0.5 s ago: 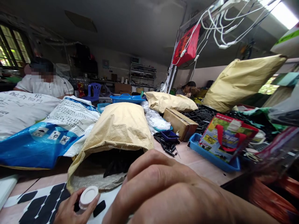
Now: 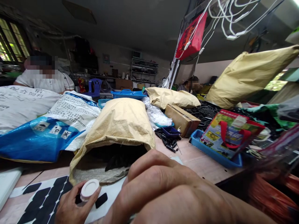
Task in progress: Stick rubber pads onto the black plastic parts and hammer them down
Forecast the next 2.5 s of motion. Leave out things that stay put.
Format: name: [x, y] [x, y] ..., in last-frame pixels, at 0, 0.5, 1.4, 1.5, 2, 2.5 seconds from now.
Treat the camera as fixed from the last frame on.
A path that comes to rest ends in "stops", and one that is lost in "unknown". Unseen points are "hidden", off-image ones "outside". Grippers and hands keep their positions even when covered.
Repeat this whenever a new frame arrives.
clear glass bottle: hidden outside [151, 215] [151, 216] outside outside
white round bottle cap: hidden [93, 197] [142, 202] [141, 202] [145, 209] [140, 222]

